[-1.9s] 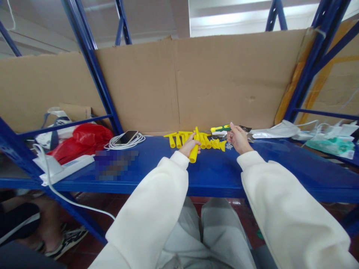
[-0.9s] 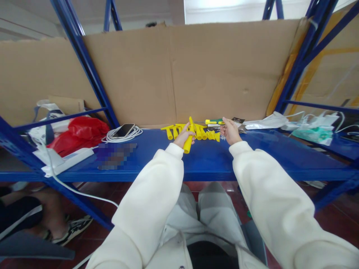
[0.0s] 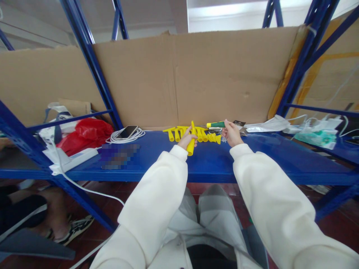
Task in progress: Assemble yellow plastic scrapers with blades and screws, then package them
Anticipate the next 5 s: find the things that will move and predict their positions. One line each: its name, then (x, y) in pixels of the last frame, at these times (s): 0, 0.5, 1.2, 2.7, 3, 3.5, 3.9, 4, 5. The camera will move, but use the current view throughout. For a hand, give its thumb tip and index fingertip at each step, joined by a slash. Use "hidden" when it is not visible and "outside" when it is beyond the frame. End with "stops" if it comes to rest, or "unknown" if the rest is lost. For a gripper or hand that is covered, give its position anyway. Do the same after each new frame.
green and yellow screwdriver: (214, 125) (214, 124) (213, 124) (216, 126) (216, 126) (216, 127) (215, 128) (214, 127) (213, 140)
right hand: (222, 117)/(224, 124) (223, 117)/(226, 124) (221, 119)/(224, 123) (223, 117)/(226, 127) (224, 117)/(226, 127) (224, 119)/(225, 127) (221, 121)/(222, 127) (219, 122)/(222, 128) (215, 135)/(216, 138)

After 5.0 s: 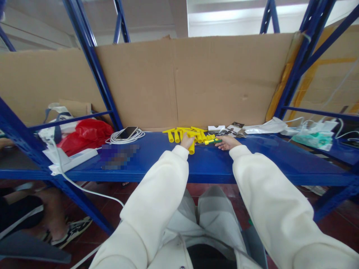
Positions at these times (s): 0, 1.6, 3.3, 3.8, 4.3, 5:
yellow plastic scraper: (192, 145) (194, 143) (193, 136) (190, 136) (187, 137) (173, 131)
black and white packaging card: (217, 129) (217, 129) (211, 123) (203, 126) (202, 133) (199, 135)
left hand: (195, 137)/(191, 131) (195, 135)/(191, 131) (193, 129)/(193, 126) unknown
right hand: (214, 137)/(215, 139) (220, 131)/(223, 126) (215, 125)/(217, 124) (209, 132)/(209, 129) (208, 136)/(208, 134) (205, 136)/(207, 137)

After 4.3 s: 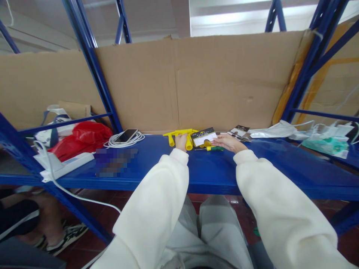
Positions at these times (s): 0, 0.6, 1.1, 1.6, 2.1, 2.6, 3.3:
yellow plastic scraper: (188, 140) (174, 135) (191, 136) (206, 152) (214, 150) (216, 148) (213, 149)
black and white packaging card: (204, 137) (201, 139) (199, 138) (199, 135) (201, 131) (209, 129) (202, 129)
left hand: (186, 133)/(186, 131) (176, 130)/(177, 129) (195, 130)/(192, 132) (197, 133)/(192, 129) (187, 125)/(194, 128) (202, 133)/(200, 133) (205, 138)/(202, 127)
right hand: (211, 140)/(211, 138) (208, 140)/(210, 142) (205, 139)/(208, 141) (205, 135)/(205, 138) (207, 132)/(209, 134) (215, 128)/(218, 130) (203, 137)/(208, 132)

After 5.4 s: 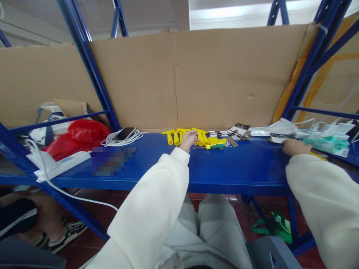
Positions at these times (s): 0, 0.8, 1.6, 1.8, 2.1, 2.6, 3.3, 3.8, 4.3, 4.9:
yellow plastic scraper: (201, 137) (201, 137) (201, 137) (200, 137) (199, 133) (210, 136) (206, 133) (206, 137) (210, 138) (198, 137)
left hand: (197, 137)/(198, 130) (199, 147)/(203, 141) (204, 147)/(204, 136) (202, 142)/(203, 130) (202, 137)/(205, 127) (209, 139)/(217, 134) (209, 147)/(207, 136) (207, 143)/(203, 132) (203, 148)/(208, 139) (196, 143)/(199, 138)

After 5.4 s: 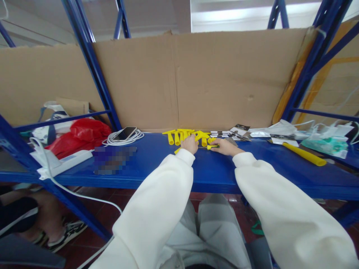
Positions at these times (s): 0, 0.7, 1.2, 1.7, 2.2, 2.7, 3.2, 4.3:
green and yellow screwdriver: (214, 147) (237, 151) (238, 151) (238, 151) (238, 151) (238, 151) (238, 151) hidden
metal scraper blade: hidden hidden hidden hidden hidden (232, 142) (232, 142) (208, 139)
right hand: (210, 148)/(208, 147) (235, 148)/(232, 150) (230, 151)/(233, 152) unknown

